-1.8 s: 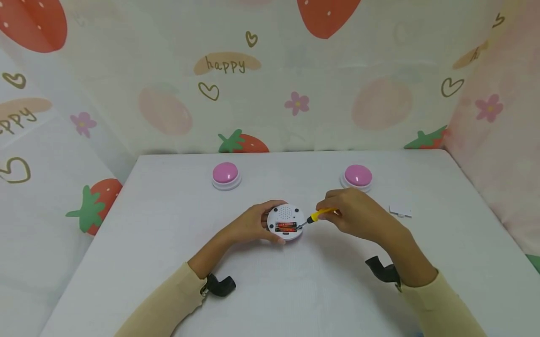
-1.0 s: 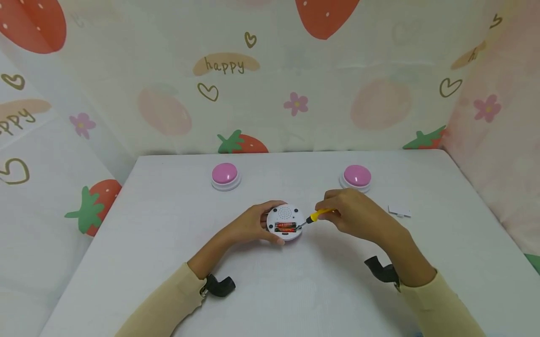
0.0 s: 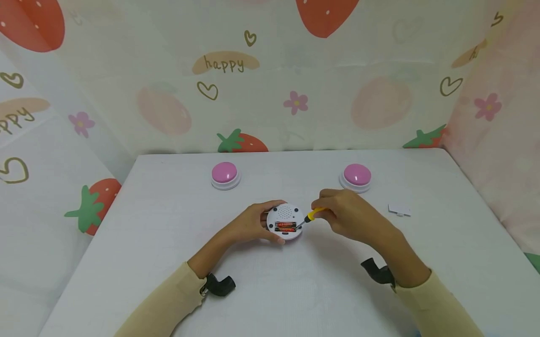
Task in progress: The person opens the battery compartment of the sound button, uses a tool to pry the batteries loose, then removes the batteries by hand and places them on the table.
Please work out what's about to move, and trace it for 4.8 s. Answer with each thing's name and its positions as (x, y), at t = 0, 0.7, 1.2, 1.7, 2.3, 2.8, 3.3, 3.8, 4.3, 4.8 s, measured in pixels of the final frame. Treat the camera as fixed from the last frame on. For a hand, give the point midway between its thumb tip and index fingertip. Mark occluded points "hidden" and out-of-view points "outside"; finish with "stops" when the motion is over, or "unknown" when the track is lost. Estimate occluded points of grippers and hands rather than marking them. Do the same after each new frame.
yellow-handled screwdriver: (313, 214) (310, 215) (316, 215) (317, 216) (318, 216) (319, 216) (320, 215) (314, 225) (299, 255) (291, 266)
right hand: (308, 213) (306, 214) (313, 211) (315, 210) (317, 210) (317, 210) (318, 211) (312, 220) (297, 249) (290, 260)

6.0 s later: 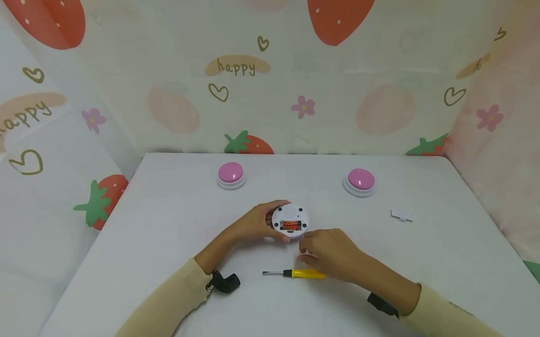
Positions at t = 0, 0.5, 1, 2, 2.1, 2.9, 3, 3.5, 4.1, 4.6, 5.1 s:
red and black battery: (291, 223) (291, 223) (292, 224) (312, 216) (320, 214) (350, 210) (352, 210) stops
right hand: (295, 252) (299, 224) (295, 221) (313, 215) (320, 213) (348, 209) (349, 208) (354, 209) (352, 210) (345, 208) (320, 216)

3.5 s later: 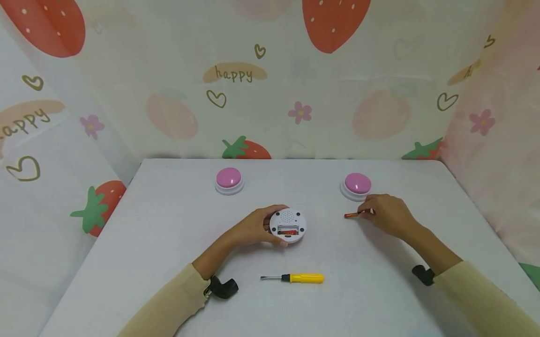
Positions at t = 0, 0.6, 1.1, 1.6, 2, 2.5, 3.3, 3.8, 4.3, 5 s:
red and black battery: (288, 232) (288, 232) (288, 232) (288, 232) (288, 232) (289, 233) (302, 226) (327, 221) (347, 220) (353, 223)
right hand: (351, 212) (349, 214) (342, 212) (317, 219) (296, 228) (288, 229) (301, 223) (325, 220) (344, 219) (350, 221)

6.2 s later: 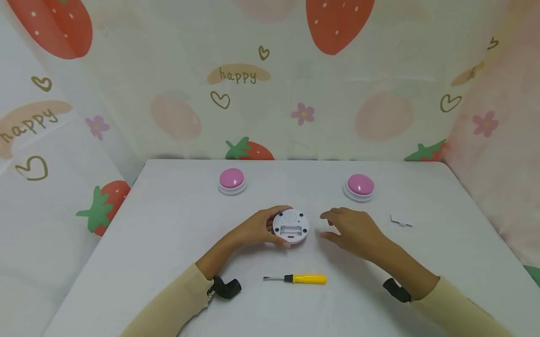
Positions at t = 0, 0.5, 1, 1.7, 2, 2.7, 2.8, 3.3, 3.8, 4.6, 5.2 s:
pink and white sound button: (291, 227) (290, 226) (290, 227) (292, 220) (294, 205) (300, 180) stops
left hand: (286, 222) (285, 220) (285, 220) (285, 214) (287, 202) (291, 178) (290, 177) (288, 177) (289, 176) (304, 165) (337, 178)
right hand: (316, 226) (300, 228) (296, 227) (297, 218) (297, 206) (301, 181) (301, 180) (298, 180) (299, 179) (326, 175) (358, 180)

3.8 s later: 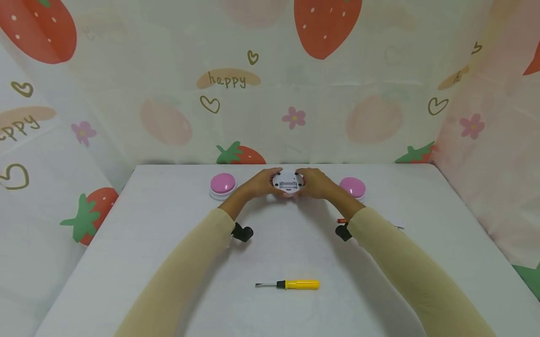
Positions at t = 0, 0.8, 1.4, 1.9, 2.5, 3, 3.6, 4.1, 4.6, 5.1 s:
pink and white sound button: (353, 187) (353, 187) (353, 187) (356, 190) (355, 187) (346, 189) (321, 201) (304, 216) (298, 233) (293, 239)
left hand: (281, 180) (296, 168) (329, 181) (336, 190) (333, 186) (323, 188) (300, 199) (287, 202) (276, 228) (271, 238)
right hand: (291, 182) (318, 178) (350, 183) (347, 188) (344, 187) (333, 185) (312, 199) (299, 206) (291, 216) (286, 223)

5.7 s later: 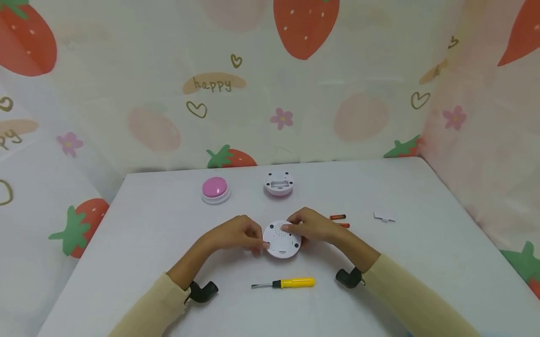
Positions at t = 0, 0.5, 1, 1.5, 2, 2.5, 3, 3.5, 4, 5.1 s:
pink and white sound button: (282, 240) (278, 237) (276, 237) (274, 238) (273, 238) (272, 236) (273, 236) (271, 238) (270, 239) (276, 239)
left hand: (262, 240) (268, 229) (271, 235) stops
right hand: (277, 226) (279, 222) (277, 225) (274, 238) (275, 246) (278, 245) (276, 244) (274, 242) (275, 239) (293, 233)

